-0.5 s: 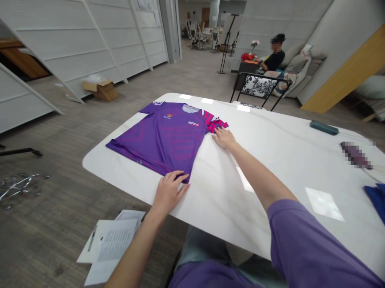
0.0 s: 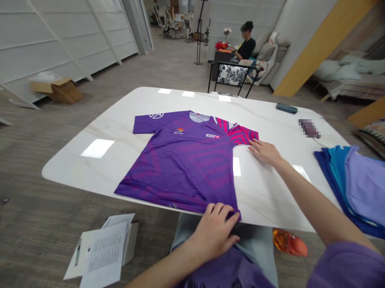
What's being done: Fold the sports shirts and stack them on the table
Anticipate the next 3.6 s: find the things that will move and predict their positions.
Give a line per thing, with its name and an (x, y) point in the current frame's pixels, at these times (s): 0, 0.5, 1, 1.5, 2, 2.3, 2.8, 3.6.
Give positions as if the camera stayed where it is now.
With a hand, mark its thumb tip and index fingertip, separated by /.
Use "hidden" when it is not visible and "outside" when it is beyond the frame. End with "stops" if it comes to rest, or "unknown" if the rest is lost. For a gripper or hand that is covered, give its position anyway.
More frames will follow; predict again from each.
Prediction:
purple jersey with pink striped sleeve: (189, 162) (218, 164) (227, 147) (237, 148) (240, 150) (244, 157) (237, 157) (222, 164)
left hand: (243, 243)/(247, 218) (216, 133)/(213, 125) (222, 115)/(218, 112) (188, 177)/(186, 170) (184, 170)/(176, 168) (178, 185)/(175, 184) (198, 187)/(201, 172) (190, 114)/(187, 112)
right hand: (251, 147)/(250, 141) (255, 135)/(258, 130) (255, 118)/(260, 113) (290, 206)/(285, 194) (307, 194)/(305, 190) (316, 210)/(310, 205) (281, 205)/(277, 185) unknown

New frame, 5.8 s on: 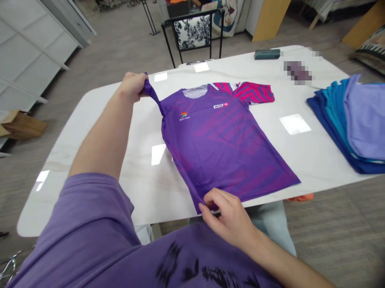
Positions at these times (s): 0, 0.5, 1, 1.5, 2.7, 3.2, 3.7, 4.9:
purple jersey with pink striped sleeve: (220, 142) (235, 144) (235, 143) (224, 150) (222, 143) (220, 136) (245, 146) (222, 148)
right hand: (204, 206)/(207, 211) (245, 201)/(250, 207) (239, 177)/(233, 168) (210, 82)/(210, 80) (225, 104)/(223, 99) (208, 163)/(202, 142) (307, 169)/(311, 168) (252, 194)/(247, 193)

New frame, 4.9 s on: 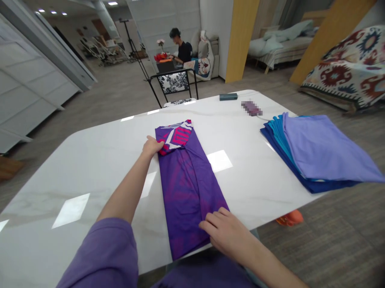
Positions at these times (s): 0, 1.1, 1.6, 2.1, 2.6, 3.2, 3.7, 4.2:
purple jersey with pink striped sleeve: (186, 182) (188, 180) (185, 195) (188, 256) (180, 190) (185, 185) (186, 186) (370, 276)
left hand: (166, 142)/(157, 138) (190, 139)/(190, 134) (176, 272)/(184, 251) outside (151, 161)/(155, 164) (179, 175)/(174, 163) (164, 171)/(161, 170) outside/(320, 264)
right hand: (211, 231)/(204, 230) (216, 229)/(209, 202) (234, 243)/(216, 232) outside (192, 154)/(194, 152) (184, 174)/(187, 158) (197, 163)/(197, 157) outside

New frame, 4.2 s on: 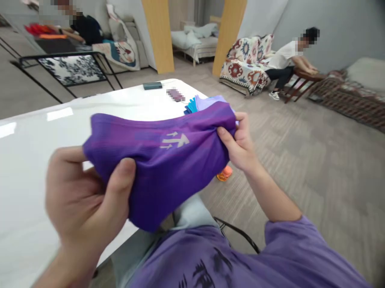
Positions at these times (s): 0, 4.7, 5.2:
purple jersey with pink striped sleeve: (165, 160) (183, 119) (123, 197)
left hand: (134, 168)/(108, 157) (127, 184)/(145, 178) unknown
right hand: (218, 129)/(219, 112) (171, 150)/(168, 147) outside

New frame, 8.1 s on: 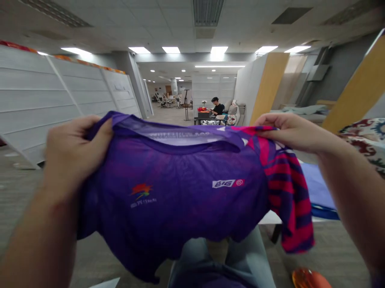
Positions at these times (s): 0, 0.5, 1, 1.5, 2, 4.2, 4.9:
purple jersey with pink striped sleeve: (186, 188) (185, 194) (187, 193) (180, 194) (173, 181) (219, 142) (219, 142)
right hand: (254, 135)/(252, 135) (210, 151)/(211, 146) (205, 174)/(207, 166) (206, 155)/(211, 152) (196, 145)/(200, 142) unknown

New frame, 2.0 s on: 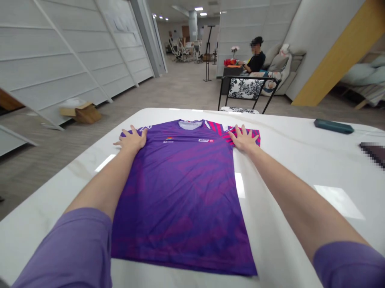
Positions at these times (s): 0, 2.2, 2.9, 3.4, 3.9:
purple jersey with pink striped sleeve: (183, 188) (373, 166) stops

